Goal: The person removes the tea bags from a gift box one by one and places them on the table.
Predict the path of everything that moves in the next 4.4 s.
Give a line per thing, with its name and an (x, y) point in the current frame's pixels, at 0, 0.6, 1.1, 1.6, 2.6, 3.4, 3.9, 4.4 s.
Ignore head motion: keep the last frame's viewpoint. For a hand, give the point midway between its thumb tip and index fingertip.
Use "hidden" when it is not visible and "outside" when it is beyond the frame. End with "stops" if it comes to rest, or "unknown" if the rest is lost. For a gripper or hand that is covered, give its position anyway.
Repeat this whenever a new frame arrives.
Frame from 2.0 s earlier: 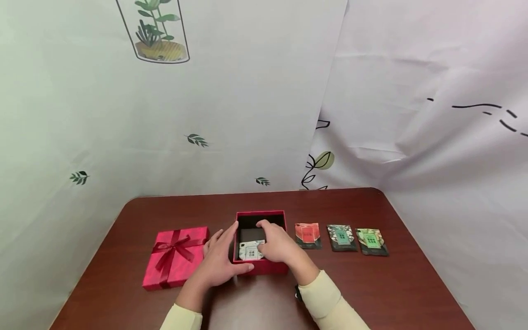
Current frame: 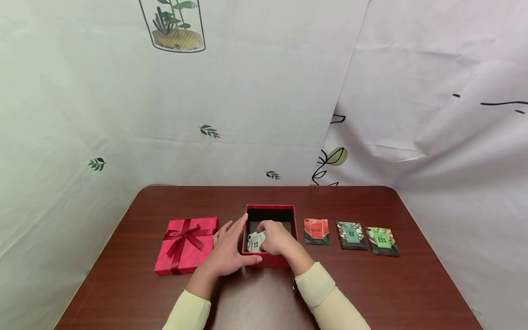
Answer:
white and black tea bag: (257, 243) (258, 241) (262, 235) (269, 230) (282, 229) (292, 236) (298, 241) (306, 247)
right hand: (254, 243) (256, 240) (260, 231) (267, 225) (282, 224) (294, 231) (301, 237) (309, 243)

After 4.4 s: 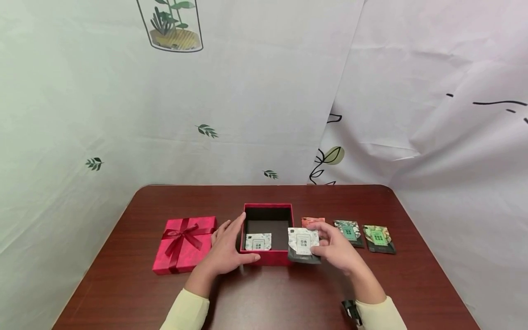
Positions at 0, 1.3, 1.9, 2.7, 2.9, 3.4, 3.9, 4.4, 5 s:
white and black tea bag: (304, 245) (318, 263) (318, 271) (317, 275) (316, 276) (316, 276) (311, 280) stops
right hand: (306, 242) (318, 259) (319, 268) (319, 273) (319, 273) (321, 272) (326, 256) (319, 240) (305, 232)

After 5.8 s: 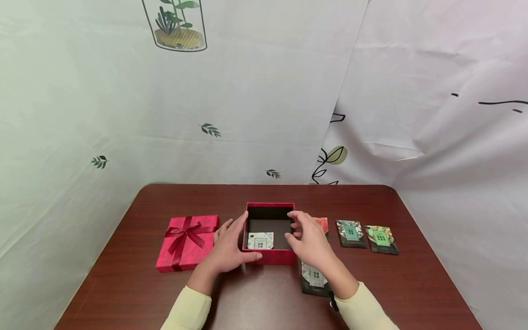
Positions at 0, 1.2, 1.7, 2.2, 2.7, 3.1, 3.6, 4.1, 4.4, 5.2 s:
right hand: (283, 229) (265, 228) (261, 230) (259, 234) (258, 237) (257, 240) (257, 238) (257, 240) (258, 241) (258, 231)

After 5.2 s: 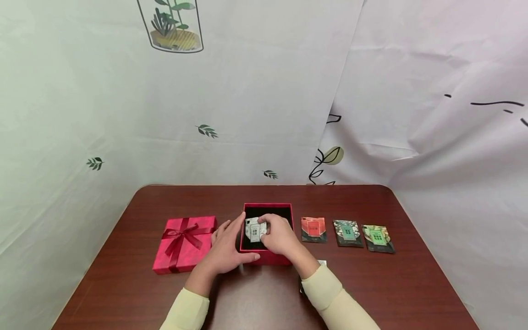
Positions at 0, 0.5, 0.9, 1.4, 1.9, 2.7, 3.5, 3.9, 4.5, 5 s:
white and black tea bag: (256, 233) (260, 228) (263, 226) (268, 225) (278, 229) (294, 233) (310, 240) (319, 246) (339, 256) (349, 263)
right hand: (255, 231) (257, 227) (261, 226) (267, 227) (278, 231) (296, 237) (313, 246) (322, 252) (341, 262) (353, 269)

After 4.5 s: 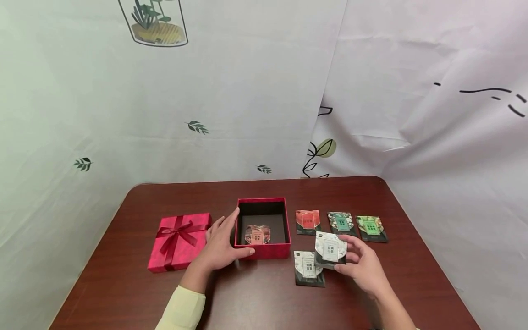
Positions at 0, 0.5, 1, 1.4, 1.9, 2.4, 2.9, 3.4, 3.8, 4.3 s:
white and black tea bag: (330, 250) (340, 257) (344, 261) stops
right hand: (335, 254) (347, 261) (351, 265) (351, 269) (351, 269) (355, 262) (348, 247) (327, 237) (310, 229) (279, 232)

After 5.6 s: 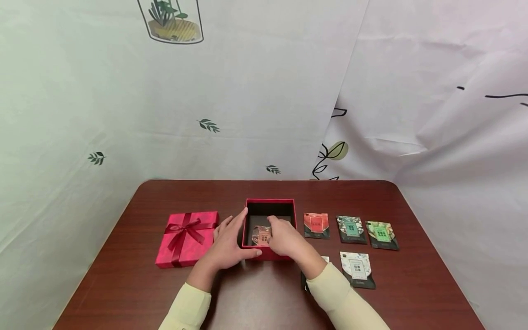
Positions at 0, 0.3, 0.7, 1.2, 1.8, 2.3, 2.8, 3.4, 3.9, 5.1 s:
brown and black tea bag: (263, 237) (263, 237) (263, 237) (262, 237) (260, 237) (258, 237) (260, 235) (261, 230) (270, 227) (303, 231)
right hand: (264, 231) (263, 233) (264, 233) (264, 234) (257, 237) (255, 237) (255, 235) (257, 228) (268, 222) (304, 228)

